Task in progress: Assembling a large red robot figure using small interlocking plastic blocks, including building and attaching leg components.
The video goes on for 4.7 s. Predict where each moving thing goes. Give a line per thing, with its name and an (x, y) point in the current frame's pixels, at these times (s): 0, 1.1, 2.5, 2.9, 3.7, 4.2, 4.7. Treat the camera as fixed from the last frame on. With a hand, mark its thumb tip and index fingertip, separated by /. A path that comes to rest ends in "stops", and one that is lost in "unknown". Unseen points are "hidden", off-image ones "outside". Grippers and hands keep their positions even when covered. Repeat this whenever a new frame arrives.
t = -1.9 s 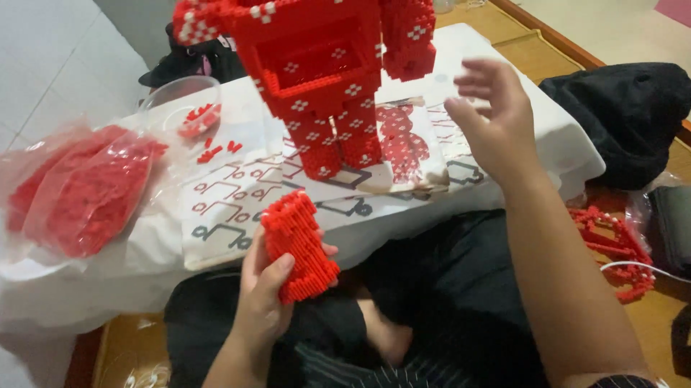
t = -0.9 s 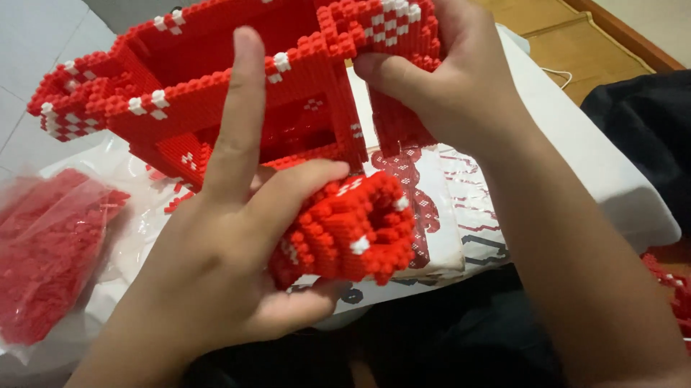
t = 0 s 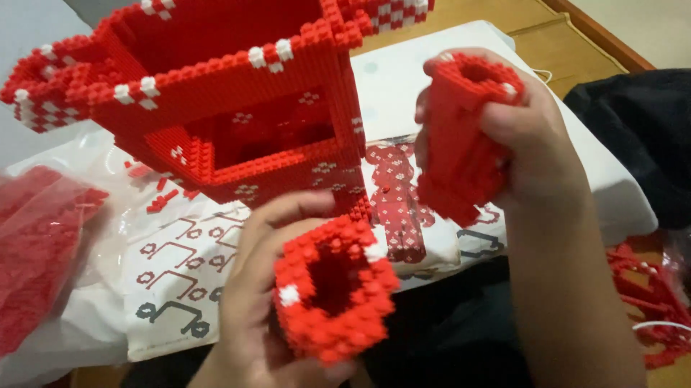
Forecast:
red block robot arm with white flower: (333, 291) (313, 289) (310, 288) (316, 288) stops
red block robot arm, stepped tube: (466, 138) (394, 279) (387, 284) (390, 282) (388, 285) stops
left hand: (353, 356)/(335, 224) (273, 278)/(339, 225) stops
right hand: (483, 121)/(439, 69) (411, 225)/(352, 222) (400, 232)/(339, 234) (407, 227)/(342, 232) (402, 231)/(341, 242) stops

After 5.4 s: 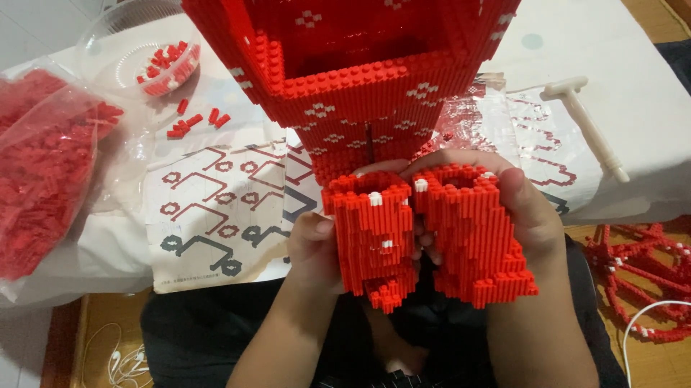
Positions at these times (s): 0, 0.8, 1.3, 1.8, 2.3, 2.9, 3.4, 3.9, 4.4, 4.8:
red block robot arm with white flower: (373, 239) (376, 207) (379, 226) (375, 251) (374, 254) (379, 253) (380, 252) (382, 251) (388, 248) (398, 236)
red block robot arm, stepped tube: (472, 236) (477, 204) (478, 236) (491, 252) (491, 248) (491, 246) (491, 245) (492, 243) (496, 237) (500, 218)
left hand: (329, 225)/(404, 168) (352, 220)/(375, 149) (347, 243)/(384, 161) (326, 234)/(390, 201) (329, 232)/(405, 199) (332, 231)/(400, 192) (333, 231)/(407, 201) (334, 231)/(400, 192) (337, 226)/(405, 206) (347, 213)/(415, 191)
right hand: (515, 170)/(419, 186) (502, 170)/(469, 117) (508, 188)/(455, 140) (516, 176)/(422, 173) (510, 173)/(419, 177) (512, 173)/(422, 177) (509, 171)/(421, 176) (510, 167)/(422, 173) (518, 154)/(429, 163) (519, 150)/(433, 160)

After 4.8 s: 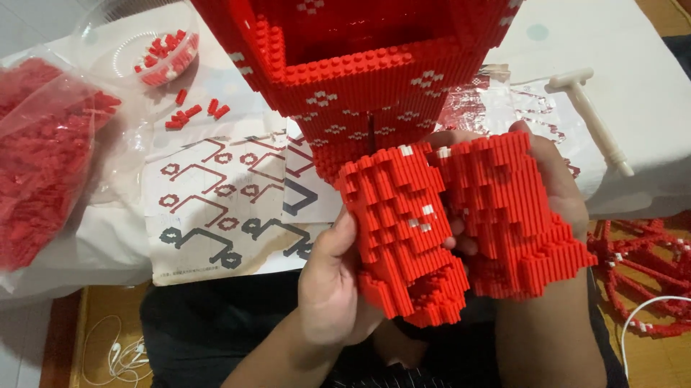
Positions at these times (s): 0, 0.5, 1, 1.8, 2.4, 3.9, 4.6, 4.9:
red block robot arm with white flower: (402, 234) (404, 236) (389, 240) (397, 241) (405, 243) (367, 305) (395, 296) (397, 297)
red block robot arm, stepped tube: (507, 216) (518, 217) (511, 227) (539, 138) (528, 122) stops
left hand: (350, 210)/(419, 188) (354, 215)/(420, 191) (347, 225)/(414, 199) (366, 239)/(414, 190) (380, 261)/(383, 166) (353, 351)/(319, 227) (315, 260)/(389, 241) (314, 260)/(393, 232)
right hand: (526, 147)/(438, 157) (536, 140)/(450, 148) (537, 143)/(453, 151) (583, 103)/(571, 93) (592, 99)/(612, 89) (428, 370)/(438, 265) (444, 303)/(444, 256) (440, 306)/(442, 257)

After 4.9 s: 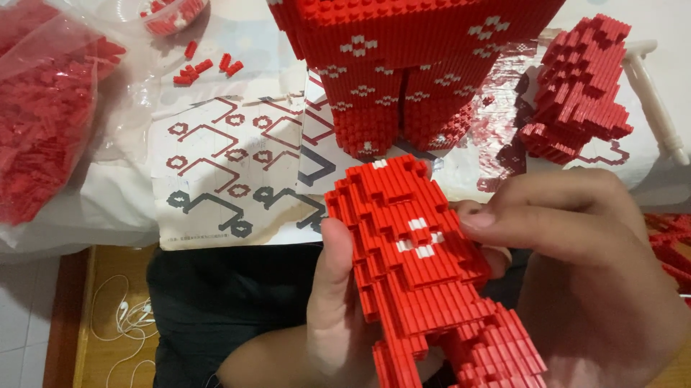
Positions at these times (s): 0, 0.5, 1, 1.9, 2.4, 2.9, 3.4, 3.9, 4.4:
red block robot arm with white flower: (423, 273) (417, 273) (383, 294) (418, 294) outside outside outside outside outside
left hand: (332, 229)/(419, 204) (340, 229)/(426, 182) (317, 287)/(406, 162) (400, 334)/(449, 187) outside/(458, 363) outside outside outside outside
right hand: (473, 285)/(479, 231) (463, 297)/(470, 234) (422, 344)/(439, 283) (520, 366)/(523, 181) outside/(414, 315) outside/(413, 387) outside outside outside

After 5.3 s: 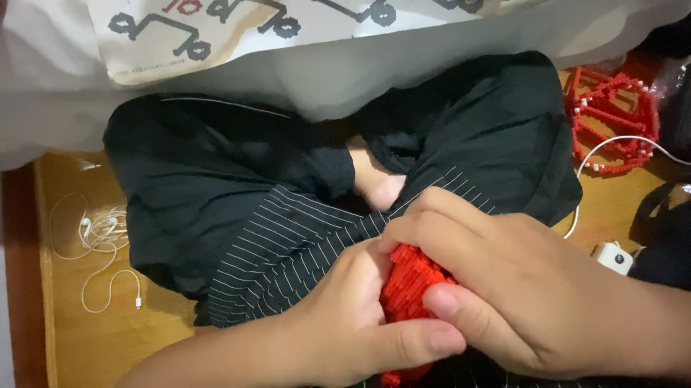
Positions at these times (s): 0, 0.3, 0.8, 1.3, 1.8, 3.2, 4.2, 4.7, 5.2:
red block robot arm with white flower: (416, 304) (422, 305) (425, 305) (445, 317) (444, 319) (396, 308) (434, 233) (392, 200) (388, 215)
left hand: (451, 340)/(461, 262) (445, 328)/(466, 260) (446, 333)/(461, 271) (424, 291)/(461, 273) (441, 326)/(453, 313) (366, 345)/(418, 264) (415, 292)/(370, 224) (405, 234)/(386, 195) (404, 233)/(394, 219)
right hand: (432, 293)/(380, 256) (446, 289)/(382, 257) (451, 285)/(386, 255) (496, 353)/(418, 251) (476, 337)/(411, 262) (415, 301)/(371, 249) (507, 236)/(472, 163) (444, 232)/(411, 129) (417, 240)/(405, 143)

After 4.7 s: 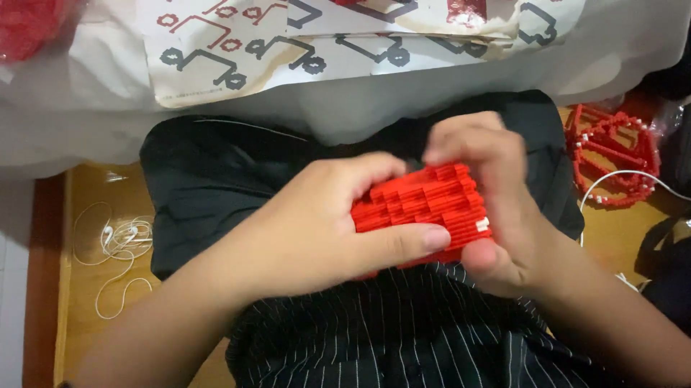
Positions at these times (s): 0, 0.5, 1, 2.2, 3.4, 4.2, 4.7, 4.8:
red block robot arm with white flower: (416, 219) (410, 233) (420, 220) (415, 155) (420, 310) (419, 309) (423, 315) (424, 318)
left hand: (429, 250)/(407, 214) (428, 250)/(414, 236) (431, 263)/(438, 228) (431, 190)/(393, 147) (434, 336)/(441, 306) (435, 325)/(449, 287) (416, 334)/(459, 280) (419, 336)/(465, 278)
right hand: (466, 250)/(434, 157) (436, 256)/(426, 168) (459, 240)/(416, 173) (435, 189)/(422, 110) (453, 295)/(406, 246) (474, 325)/(422, 248) (467, 343)/(452, 307) (466, 345)/(470, 325)

